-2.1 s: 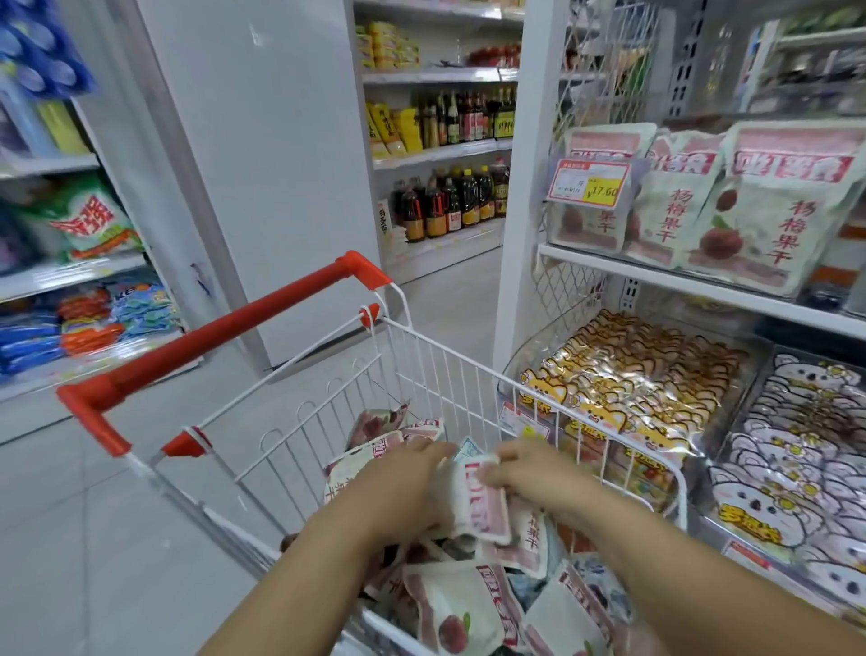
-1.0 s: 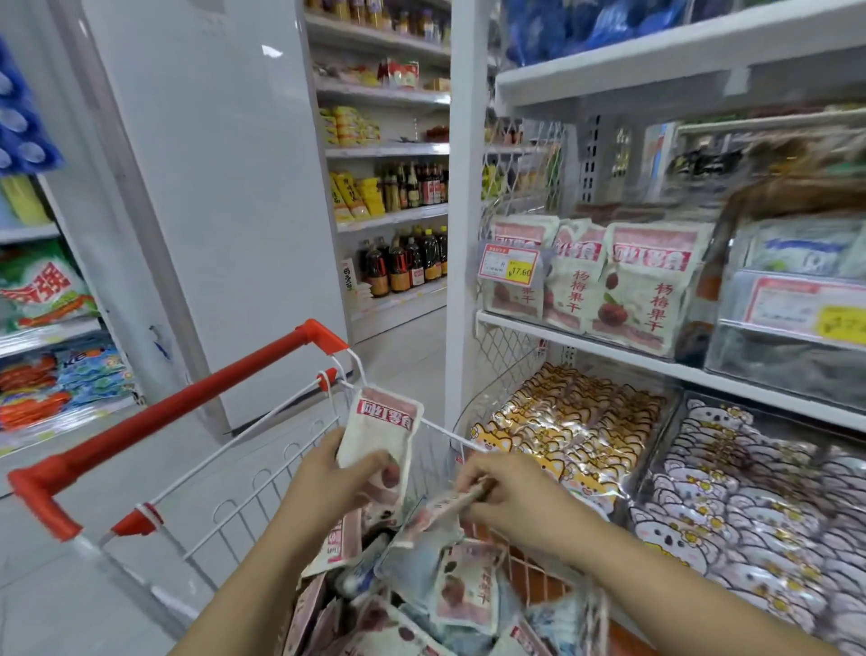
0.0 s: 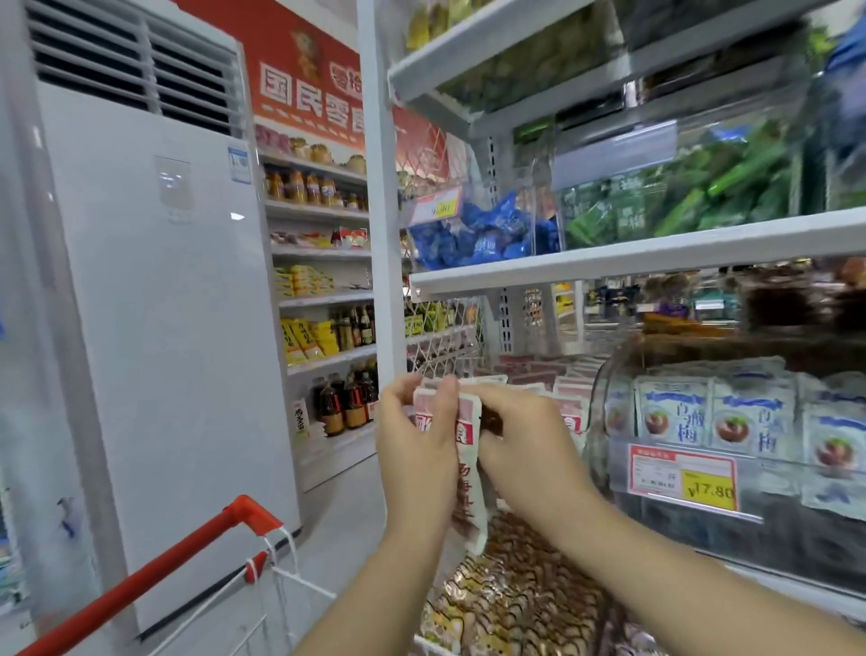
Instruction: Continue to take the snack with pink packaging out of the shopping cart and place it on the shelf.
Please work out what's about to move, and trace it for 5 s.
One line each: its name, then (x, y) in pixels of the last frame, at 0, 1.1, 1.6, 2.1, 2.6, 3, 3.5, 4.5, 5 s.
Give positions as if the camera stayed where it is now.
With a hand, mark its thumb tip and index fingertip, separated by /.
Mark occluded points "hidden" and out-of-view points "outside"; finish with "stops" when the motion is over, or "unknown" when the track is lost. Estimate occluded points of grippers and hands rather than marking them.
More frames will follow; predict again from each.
pink and white dried bayberry packets: (460, 460) (442, 363) (433, 362) (414, 340) (445, 324) (526, 361) (538, 383) (533, 387) (542, 406)
left hand: (450, 378)/(432, 375) (451, 340)/(442, 330) (459, 378)/(438, 327) (442, 355)/(415, 313) (485, 342)/(455, 297) (556, 390)/(535, 334) (546, 403)/(542, 369) (522, 411)/(521, 396) (539, 426)/(539, 414)
right hand: (476, 430)/(430, 394) (495, 388)/(476, 387) (499, 404)/(491, 410) (501, 417)/(498, 400) (544, 400)/(544, 387) (527, 390)/(538, 361) (552, 398)/(558, 379) (566, 435)/(573, 415) (547, 399)/(565, 405)

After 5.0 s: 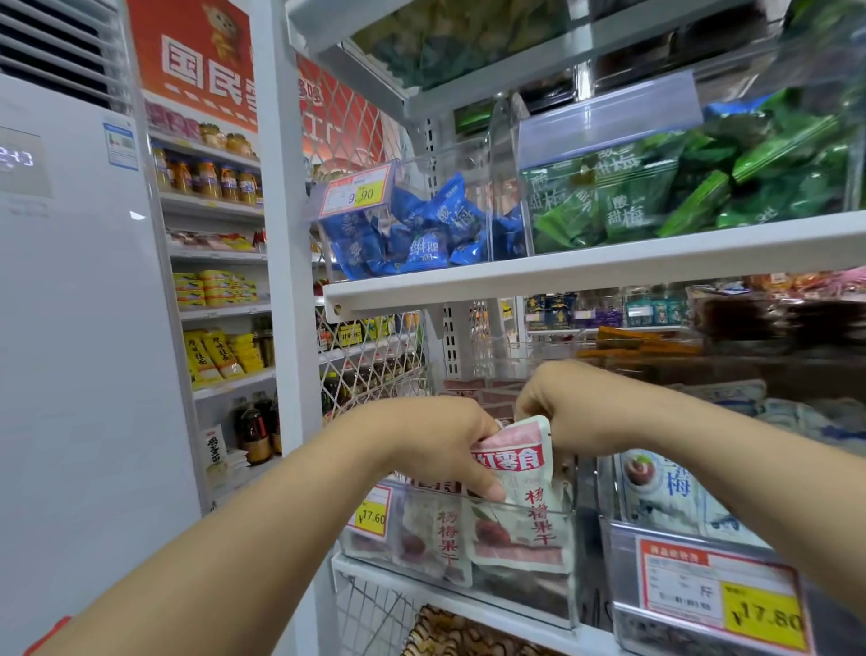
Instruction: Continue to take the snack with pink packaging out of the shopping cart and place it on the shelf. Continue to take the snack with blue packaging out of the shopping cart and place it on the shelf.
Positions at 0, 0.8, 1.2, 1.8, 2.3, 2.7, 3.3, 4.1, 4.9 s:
pink and white dried bayberry packets: (516, 494) (525, 537) (527, 546) (529, 540) (523, 531) stops
left hand: (504, 498)/(501, 475) (502, 498)/(499, 490) (505, 495)/(496, 486) (521, 491)/(506, 455) (523, 496)/(494, 422) (516, 493)/(493, 434) (413, 626)/(405, 539) outside outside
right hand: (510, 454)/(533, 461) (505, 439)/(517, 452) (514, 486)/(540, 485) (528, 441)/(522, 440) (516, 457)/(552, 458) (509, 464)/(537, 452) (395, 648)/(406, 633) outside outside

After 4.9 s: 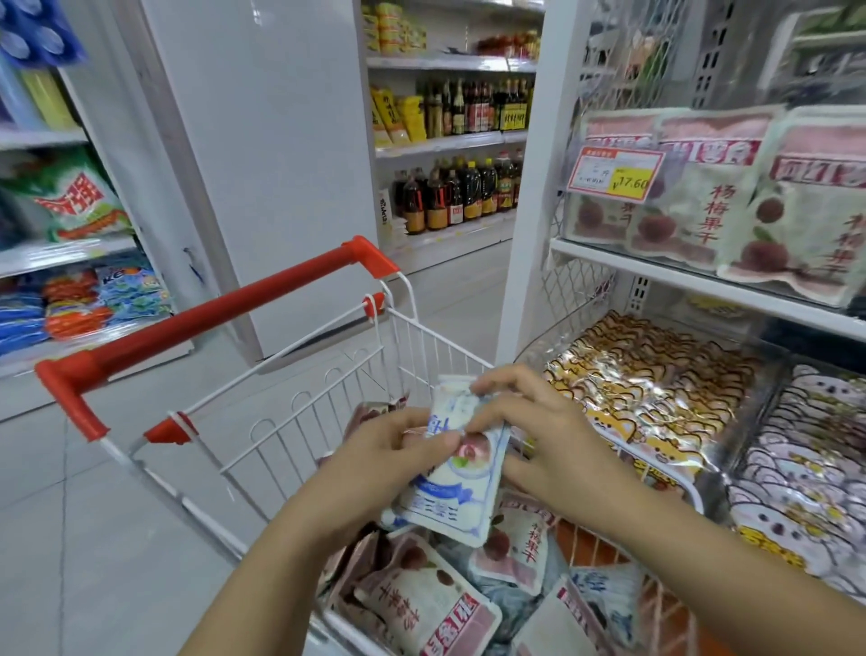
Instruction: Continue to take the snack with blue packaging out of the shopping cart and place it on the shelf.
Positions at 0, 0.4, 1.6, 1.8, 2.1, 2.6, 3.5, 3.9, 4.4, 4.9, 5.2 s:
blue and white plum packet: (455, 463) (395, 414) (432, 456) (452, 450) (518, 404) (604, 355) (746, 252) (729, 273) (715, 251) outside (831, 260)
blue and white plum packet: hidden hidden (544, 459) (564, 514) (600, 499) (738, 461) outside outside outside outside outside
left hand: (459, 436)/(457, 429) (404, 404)/(381, 390) (446, 451)/(418, 431) (488, 454)/(478, 451) (541, 385)/(556, 392) (687, 461)/(632, 373) (832, 367)/(812, 286) (817, 383)/(788, 323) (840, 375)/(773, 284) outside/(833, 309) outside
right hand: (478, 450)/(468, 426) (431, 501)/(437, 492) (549, 399)/(555, 396) (536, 436)/(544, 429) (602, 417)/(606, 414) (714, 438)/(700, 406) outside outside (847, 394)/(801, 369) (851, 374)/(800, 333) outside

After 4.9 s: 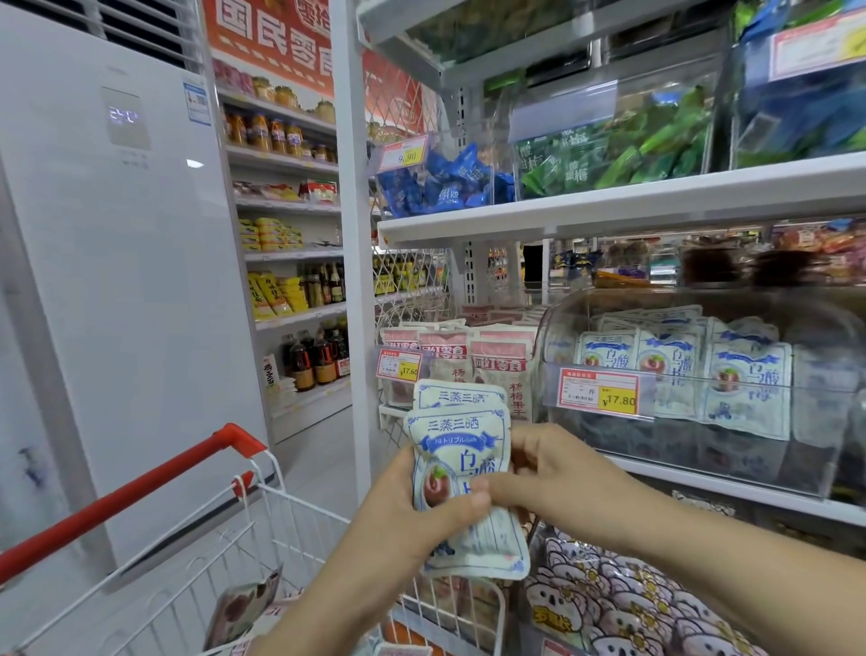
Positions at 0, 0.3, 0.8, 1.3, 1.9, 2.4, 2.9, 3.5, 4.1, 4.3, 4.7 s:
blue and white plum packet: (457, 400) (442, 431) hidden hidden hidden hidden hidden hidden hidden hidden hidden
blue and white plum packet: (467, 490) (491, 467) (603, 315) (740, 355) (755, 387) (761, 382) (741, 395) hidden hidden hidden hidden
left hand: (500, 512)/(472, 447) (484, 463)/(485, 435) (601, 339)/(584, 304) (729, 378)/(710, 363) (745, 410)/(698, 413) (741, 389)/(697, 369) (500, 457)/(508, 453) outside/(314, 650) (269, 607)/(277, 582) (268, 606)/(277, 583) (266, 605)/(271, 587)
right hand: (464, 485)/(446, 467) (492, 464)/(472, 452) (591, 349)/(607, 290) (734, 370)/(726, 325) (764, 373)/(743, 330) (734, 342)/(731, 311) (493, 459)/(502, 444) outside/(376, 655) outside/(320, 615) outside/(326, 621) (368, 638)/(353, 642)

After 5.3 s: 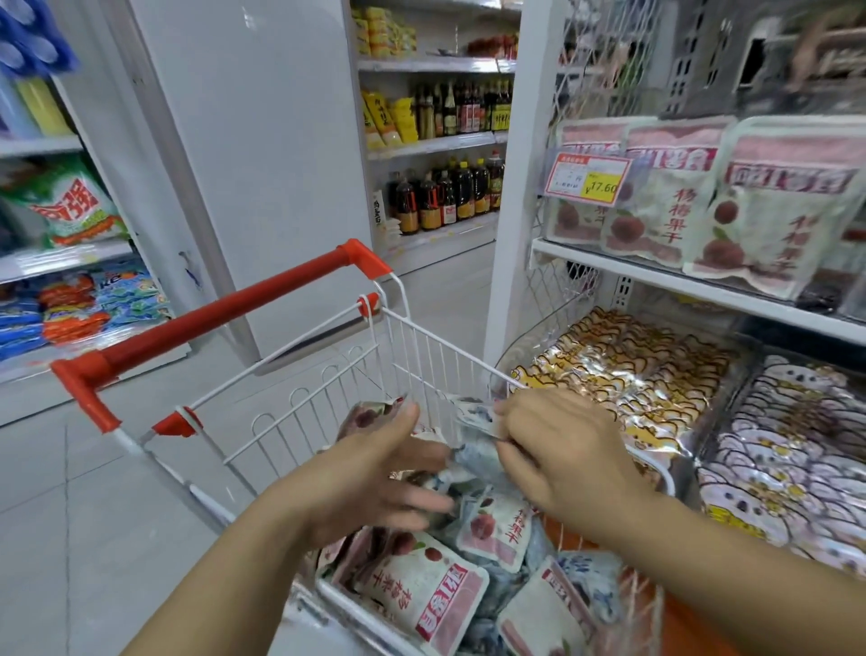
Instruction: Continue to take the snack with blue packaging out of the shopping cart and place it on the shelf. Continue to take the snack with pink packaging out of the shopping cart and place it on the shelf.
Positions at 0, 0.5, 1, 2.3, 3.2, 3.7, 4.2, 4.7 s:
blue and white plum packets: (479, 440) (473, 454) (623, 416) outside outside hidden hidden hidden
left hand: (420, 409)/(451, 451) (486, 436)/(510, 452) (635, 401)/(618, 346) outside outside (530, 429)/(540, 407) (413, 422)/(430, 408) (443, 467)/(446, 442)
right hand: (507, 428)/(513, 441) (478, 509)/(502, 516) (611, 418)/(606, 361) outside outside (571, 503)/(568, 489) (487, 550)/(495, 477) (485, 569)/(489, 472)

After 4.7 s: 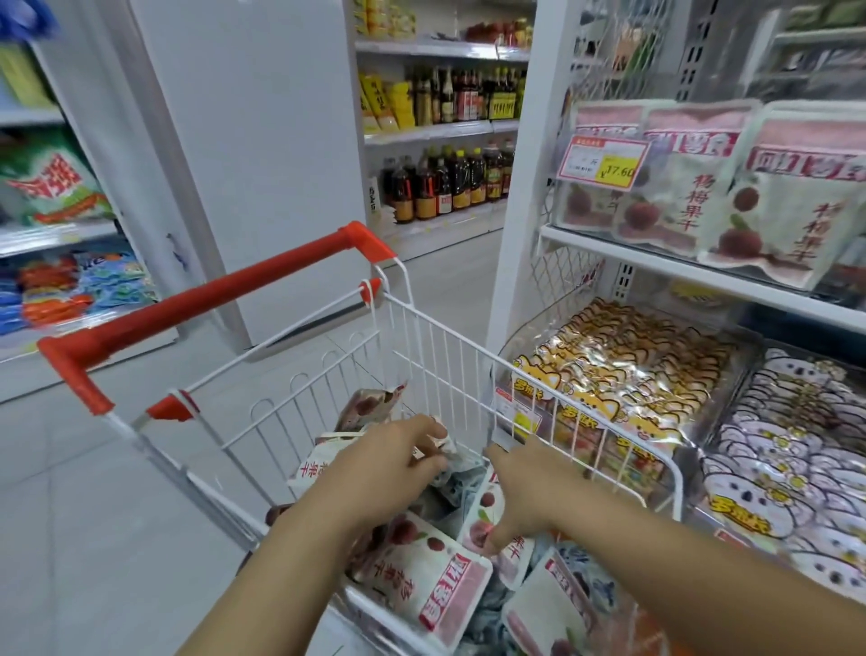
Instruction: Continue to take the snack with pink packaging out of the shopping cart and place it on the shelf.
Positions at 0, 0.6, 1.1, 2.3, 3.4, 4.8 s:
pink and white dried bayberry packet: (495, 525) (416, 415) (409, 396) (413, 452) (508, 438) (723, 3)
pink and white dried bayberry packet: (424, 575) (424, 575) (442, 533) (432, 420) (518, 417) (736, 26)
pink and white dried bayberry packet: (552, 609) (552, 609) (552, 609) (548, 631) (567, 398) (813, 26)
left hand: (446, 455)/(448, 430) (422, 406)/(420, 399) (421, 398)/(414, 391) (449, 450)/(419, 413) (558, 387)/(533, 384) (816, 63)/outside
right hand: (485, 557)/(488, 461) (459, 472)/(471, 417) (476, 505)/(474, 509) (543, 593)/(540, 588) (566, 395)/(583, 380) (788, 55)/outside

